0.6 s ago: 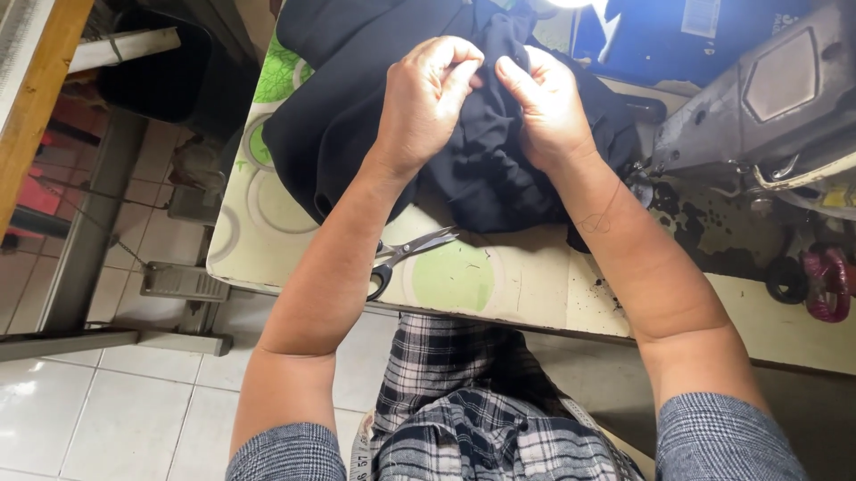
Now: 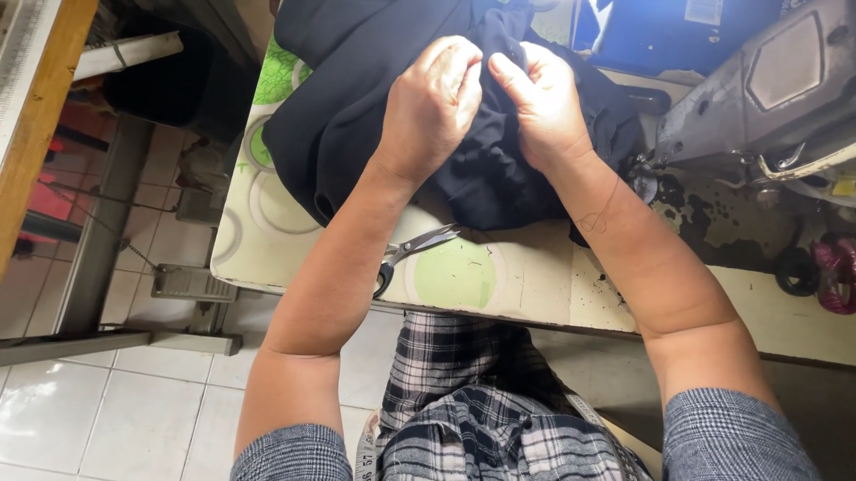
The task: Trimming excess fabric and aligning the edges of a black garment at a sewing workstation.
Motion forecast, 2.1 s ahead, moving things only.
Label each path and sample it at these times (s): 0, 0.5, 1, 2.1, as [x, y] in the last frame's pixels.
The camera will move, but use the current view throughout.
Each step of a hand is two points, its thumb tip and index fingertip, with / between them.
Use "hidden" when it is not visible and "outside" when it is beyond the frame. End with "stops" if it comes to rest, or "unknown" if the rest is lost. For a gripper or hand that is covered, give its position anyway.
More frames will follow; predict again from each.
left hand: [470, 64]/[476, 56] [456, 73]/[462, 72] [461, 82]/[461, 80] [469, 54]/[463, 68]
right hand: [491, 58]/[489, 62] [486, 66]/[487, 72] [486, 69]/[476, 73] [496, 61]/[496, 27]

